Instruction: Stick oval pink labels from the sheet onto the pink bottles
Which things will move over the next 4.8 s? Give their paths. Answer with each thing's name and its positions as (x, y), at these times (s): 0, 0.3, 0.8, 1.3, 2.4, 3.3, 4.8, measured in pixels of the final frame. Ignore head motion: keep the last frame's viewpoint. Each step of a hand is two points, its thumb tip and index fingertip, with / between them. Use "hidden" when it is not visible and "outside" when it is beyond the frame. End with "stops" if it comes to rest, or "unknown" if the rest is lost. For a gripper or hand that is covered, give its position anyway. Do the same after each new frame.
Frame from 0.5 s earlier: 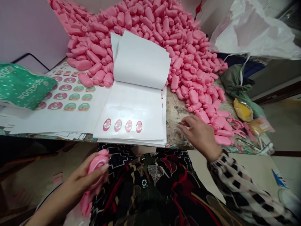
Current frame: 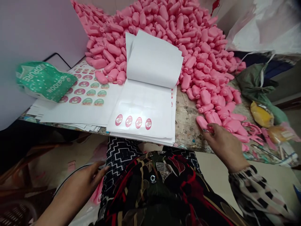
pink plastic bottle: (203, 123) (155, 147) (140, 139) (143, 140) (147, 145) (132, 144) hidden
oval pink label: (148, 124) (148, 124) (148, 124) (148, 124) (148, 124) (141, 141) hidden
right hand: (204, 131)/(209, 127) (166, 142)/(166, 139) (158, 121)/(156, 121) (156, 120)/(156, 122) (153, 123)/(155, 125) (146, 138)/(152, 138) (193, 121)/(195, 118)

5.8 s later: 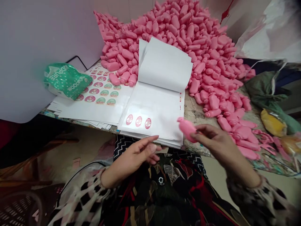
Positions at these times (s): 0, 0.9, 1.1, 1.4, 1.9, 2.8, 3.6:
pink plastic bottle: (187, 129) (140, 133) (144, 138) (142, 143) (144, 145) (142, 146) (148, 142)
oval pink label: (148, 123) (148, 123) (148, 123) (148, 123) (148, 124) (153, 118) (149, 141)
left hand: (156, 146)/(160, 138) (143, 136)/(145, 129) (143, 143)/(149, 129) (141, 146)/(150, 129) (141, 148)/(152, 130) (142, 148)/(152, 132) (141, 124)/(155, 124)
right hand: (190, 133)/(191, 132) (156, 119)/(156, 121) (156, 120)/(156, 122) (156, 121)/(155, 123) (152, 122)/(155, 124) (157, 117)/(161, 120) (154, 140)/(160, 141)

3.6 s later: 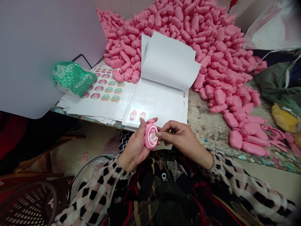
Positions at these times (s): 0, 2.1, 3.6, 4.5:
pink plastic bottle: (230, 119) (191, 113) hidden (125, 141)
blank white backing sheet: (170, 63) (170, 63) (166, 60) (166, 56)
left hand: (144, 119)/(158, 119) (129, 148)/(130, 141) unknown
right hand: (158, 134)/(163, 135) (196, 109)/(198, 109) (166, 76)/(165, 71) (169, 74)/(167, 71)

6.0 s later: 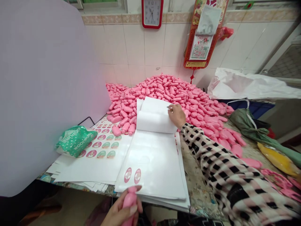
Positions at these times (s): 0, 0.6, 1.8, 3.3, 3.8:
pink plastic bottle: (129, 205) (152, 136) (157, 126) (133, 184) (132, 186)
left hand: (140, 192)/(142, 180) (157, 132)/(156, 129) (158, 129)/(160, 126) (136, 188)/(136, 175) (137, 189)/(135, 176)
right hand: (170, 112)/(168, 108) (169, 110)/(174, 114) (182, 103)/(184, 97) (148, 170)/(147, 169) (146, 173)/(147, 174)

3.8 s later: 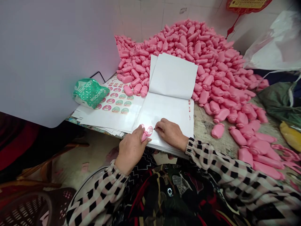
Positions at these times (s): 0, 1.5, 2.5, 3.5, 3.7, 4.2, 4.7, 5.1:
pink plastic bottle: (144, 136) (149, 139) (150, 143) hidden hidden hidden hidden hidden
pink plastic bottle: (218, 131) (218, 131) (218, 131) (220, 133) (189, 132) (132, 149) (139, 143) (143, 148)
oval pink label: (150, 131) (150, 138) (151, 140) hidden hidden hidden hidden hidden
left hand: (149, 139)/(146, 129) (142, 124)/(155, 127) (162, 145)/(160, 139) (133, 172)/(134, 174) (150, 153)/(153, 145) (142, 145)/(137, 139) (142, 142)/(142, 136) (144, 147)/(146, 135)
right hand: (157, 128)/(157, 130) (156, 135)/(160, 136) (157, 137)/(161, 133) (216, 130)/(221, 125) (187, 135)/(190, 122) (153, 126)/(151, 127) (148, 125)/(149, 126) (149, 125)/(149, 126)

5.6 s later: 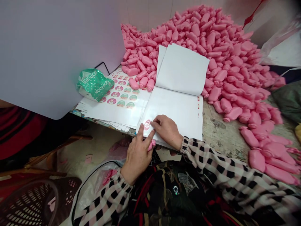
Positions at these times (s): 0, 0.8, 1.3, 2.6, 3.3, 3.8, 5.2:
pink plastic bottle: (151, 144) (152, 147) (154, 150) (164, 153) (175, 162) hidden hidden
oval pink label: (147, 124) (148, 123) (148, 119) (156, 146) (160, 154) hidden hidden
left hand: (151, 144)/(155, 129) (152, 145)/(155, 129) (152, 145)/(155, 131) (146, 128)/(163, 134) (171, 154)/(168, 147) (121, 177)/(119, 169) (148, 116)/(162, 114)
right hand: (152, 122)/(154, 125) (151, 120)/(154, 123) (149, 117)/(153, 119) (162, 143)/(164, 142) (166, 139)/(170, 132) (199, 133)/(195, 133) (185, 125)/(175, 119)

